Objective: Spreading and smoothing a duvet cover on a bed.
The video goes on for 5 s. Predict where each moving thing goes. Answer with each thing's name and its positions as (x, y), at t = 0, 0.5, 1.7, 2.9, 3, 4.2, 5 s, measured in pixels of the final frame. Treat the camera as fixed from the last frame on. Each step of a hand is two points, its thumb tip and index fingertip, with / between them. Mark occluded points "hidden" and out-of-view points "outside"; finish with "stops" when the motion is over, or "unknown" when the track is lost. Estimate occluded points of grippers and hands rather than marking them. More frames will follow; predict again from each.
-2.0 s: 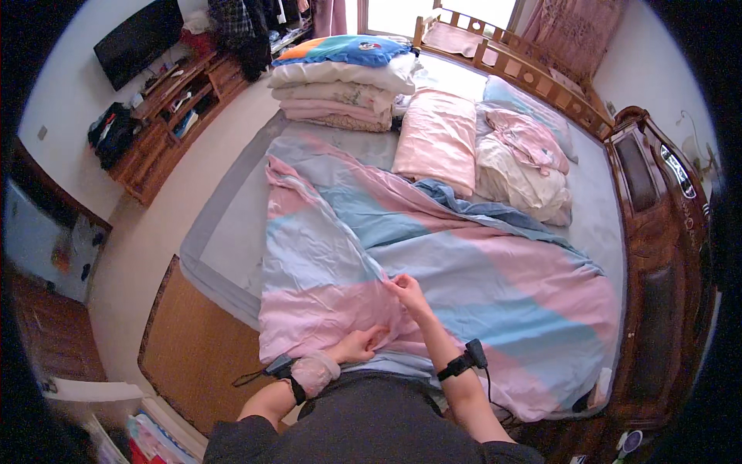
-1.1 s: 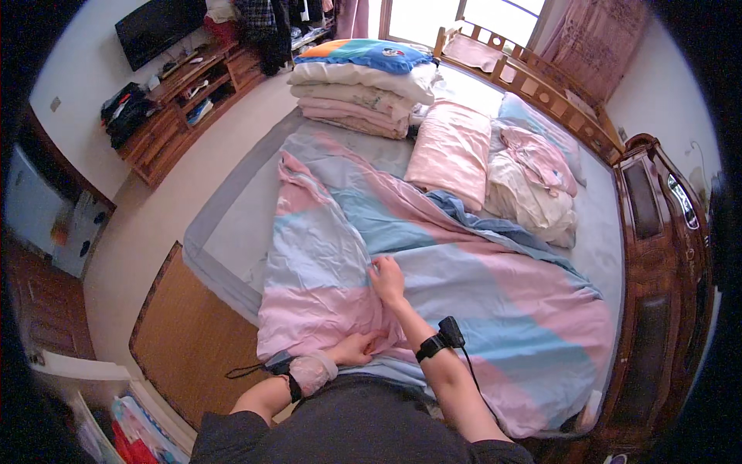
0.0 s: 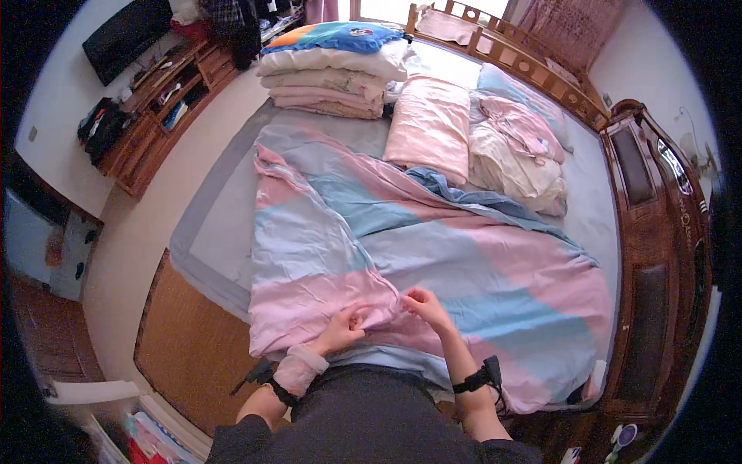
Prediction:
left hand: (360, 332)/(371, 306) (350, 313)/(356, 280) (327, 296)/(338, 265) (316, 321)/(330, 293) (316, 322)/(329, 294) (326, 290)/(327, 284) (325, 280)/(331, 277)
right hand: (400, 297)/(399, 298) (374, 307)/(386, 282) (357, 321)/(366, 303) (374, 289)/(375, 283) (374, 290)/(375, 285) (375, 299)/(373, 296) (355, 292)/(349, 291)

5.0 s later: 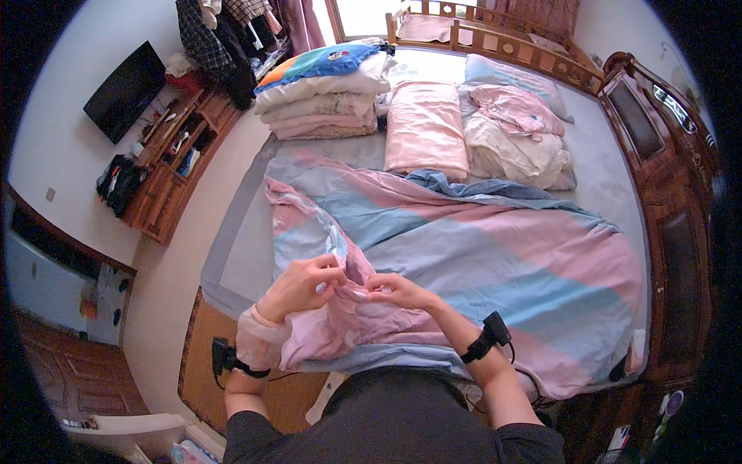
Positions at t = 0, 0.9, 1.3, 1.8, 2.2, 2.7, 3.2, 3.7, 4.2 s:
left hand: (334, 286)/(339, 283) (320, 280)/(324, 278) (313, 271)/(316, 271) (281, 253)/(289, 248) (252, 256)/(261, 250) (211, 264)/(216, 256) (240, 287)/(232, 273) (361, 263)/(352, 257) (426, 323)/(424, 294)
right hand: (369, 296)/(365, 296) (362, 282)/(367, 280) (375, 269)/(371, 265) (372, 268)/(371, 265) (329, 251)/(331, 242) (337, 250)/(339, 247) (329, 267)/(337, 265) (376, 282)/(372, 262) (435, 312)/(431, 299)

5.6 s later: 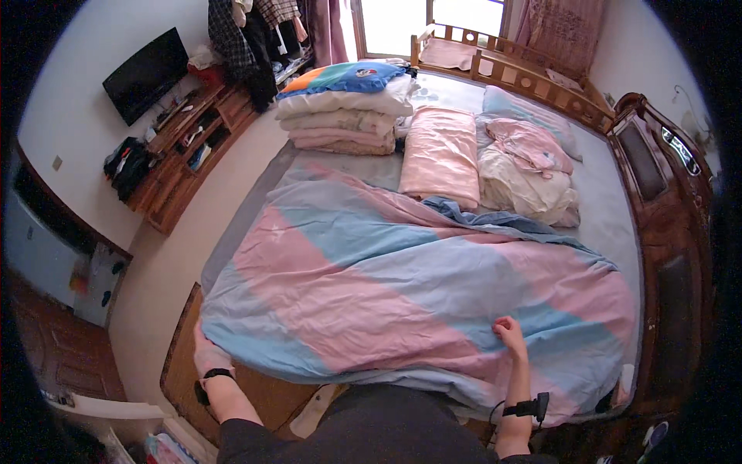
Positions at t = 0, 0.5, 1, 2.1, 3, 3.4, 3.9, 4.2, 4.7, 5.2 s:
pink and blue striped duvet cover: (417, 284) (386, 272) (428, 290) (452, 296) (416, 288) (458, 296) (429, 292) (430, 292) (423, 284) (442, 304)
left hand: (203, 319)/(213, 317) (83, 185)/(87, 178) (210, 343)/(203, 322) (405, 307)/(410, 295) (346, 319)/(363, 319) (349, 300)/(367, 300) (357, 287)/(375, 287) (355, 287)/(373, 286) (361, 290)/(375, 286) (369, 292)/(378, 288)
right hand: (496, 326)/(495, 322) (484, 314)/(483, 307) (458, 327)/(459, 313) (576, 301)/(577, 292) (506, 322)/(519, 306) (617, 276)/(611, 277) (617, 320)/(620, 320) (525, 244)/(525, 242) (554, 242)/(551, 237) (658, 418)/(657, 411)

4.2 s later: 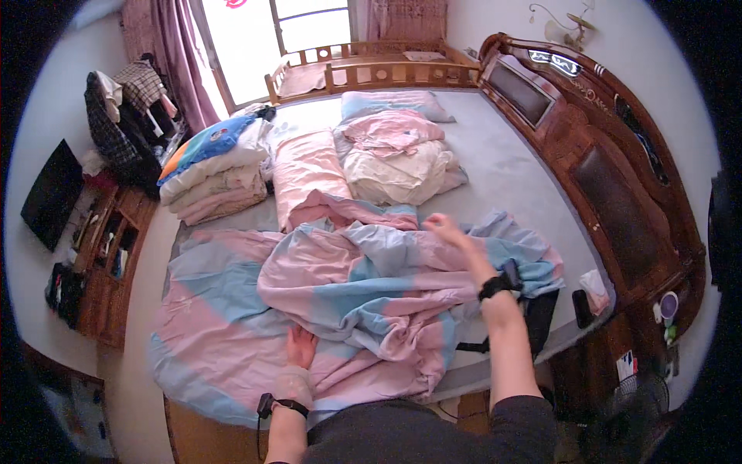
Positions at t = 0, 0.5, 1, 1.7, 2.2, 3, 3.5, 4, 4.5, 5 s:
pink and blue striped duvet cover: (348, 307) (325, 304) (375, 311) (365, 301) (375, 312) (389, 325) (380, 320) (386, 318) (390, 317) (392, 310)
left hand: (280, 331)/(295, 324) (287, 331)/(299, 323) (293, 330)/(301, 323) (295, 329)/(301, 323) (294, 331)/(300, 325) (402, 323)/(402, 277) (372, 322)/(379, 309) (308, 297)/(309, 288) (366, 326)/(358, 280) (349, 311)/(355, 301)
right hand: (416, 225)/(417, 223) (433, 212)/(430, 209) (657, 300)/(652, 295) (447, 258)/(457, 255) (513, 364)/(503, 365) (455, 336)/(451, 318) (465, 358)/(465, 347) (563, 299)/(564, 294) (411, 281)/(413, 276) (514, 260)/(518, 257)

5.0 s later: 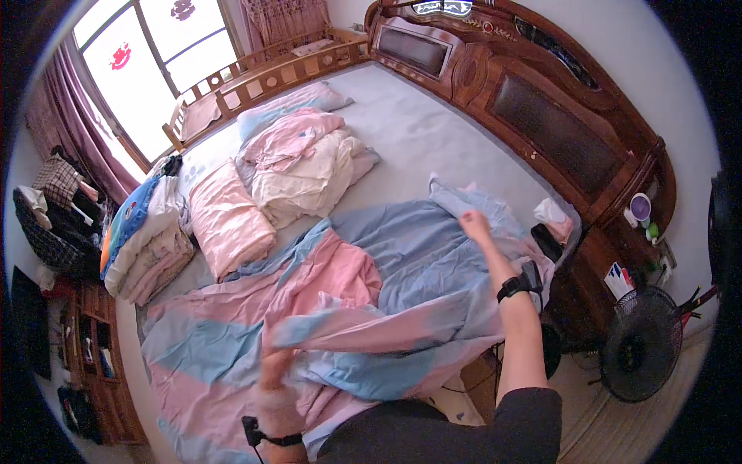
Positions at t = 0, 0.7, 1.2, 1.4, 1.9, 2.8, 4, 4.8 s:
pink and blue striped duvet cover: (348, 319) (340, 336) (319, 346) (311, 359) (310, 359) (301, 351) (297, 359) (324, 315)
left hand: (299, 340)/(302, 328) (320, 393)/(325, 383) (273, 385)/(281, 378) (210, 420)/(228, 420) (322, 354)/(322, 338) (298, 302)/(292, 293) (316, 286)/(318, 277) (125, 174)/(131, 163)
right hand: (462, 222)/(467, 217) (475, 321)/(480, 316) (435, 306)/(439, 289) (509, 177)/(510, 165) (333, 199)/(332, 173) (330, 266)/(330, 257) (313, 282)/(317, 271) (505, 290)/(503, 277)

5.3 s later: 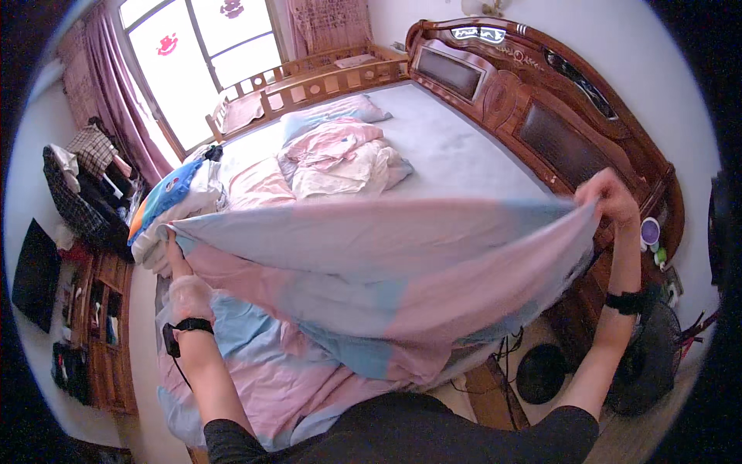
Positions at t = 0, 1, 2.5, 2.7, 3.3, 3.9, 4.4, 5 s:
pink and blue striped duvet cover: (359, 290) (344, 304) (328, 311) (324, 317) (339, 294) (380, 305) (380, 288) (379, 279)
left hand: (172, 227)/(179, 222) (216, 218)/(218, 214) (244, 198)/(249, 192) (268, 193)/(274, 185) (258, 279)/(260, 273) (282, 271)/(279, 264) (295, 265)/(284, 243) (250, 232)/(246, 233)
right hand: (596, 220)/(581, 200) (580, 225)/(580, 231) (432, 285)/(437, 242) (349, 291)/(363, 229) (488, 148)/(475, 148) (626, 182)/(620, 178) (669, 197)/(662, 194) (651, 167)/(644, 172)

